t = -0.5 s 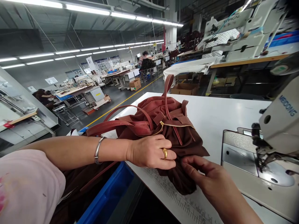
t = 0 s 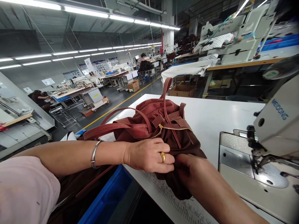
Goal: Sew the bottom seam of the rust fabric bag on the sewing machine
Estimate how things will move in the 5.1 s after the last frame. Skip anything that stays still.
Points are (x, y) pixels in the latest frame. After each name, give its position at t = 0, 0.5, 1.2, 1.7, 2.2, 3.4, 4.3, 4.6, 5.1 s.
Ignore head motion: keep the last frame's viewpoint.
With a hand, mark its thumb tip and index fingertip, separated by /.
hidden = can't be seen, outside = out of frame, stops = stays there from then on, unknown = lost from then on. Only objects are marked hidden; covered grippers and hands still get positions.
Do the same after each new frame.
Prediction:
rust fabric bag with handles: (161, 135) (163, 134) (162, 132) (160, 130) (161, 129) (158, 132) (110, 120) (107, 122) (109, 123)
left hand: (167, 167)/(172, 167) (168, 166)/(172, 166) (165, 175)/(165, 172) (172, 156)/(171, 158) (171, 156)/(169, 159) (148, 159)/(146, 155) (94, 115)/(94, 99) (93, 112)/(97, 96) (98, 114)/(99, 95)
right hand: (182, 168)/(178, 174) (181, 168)/(177, 167) (176, 163)/(179, 165) (172, 158)/(175, 158) (174, 155)/(179, 154) (160, 165)/(161, 166) unknown

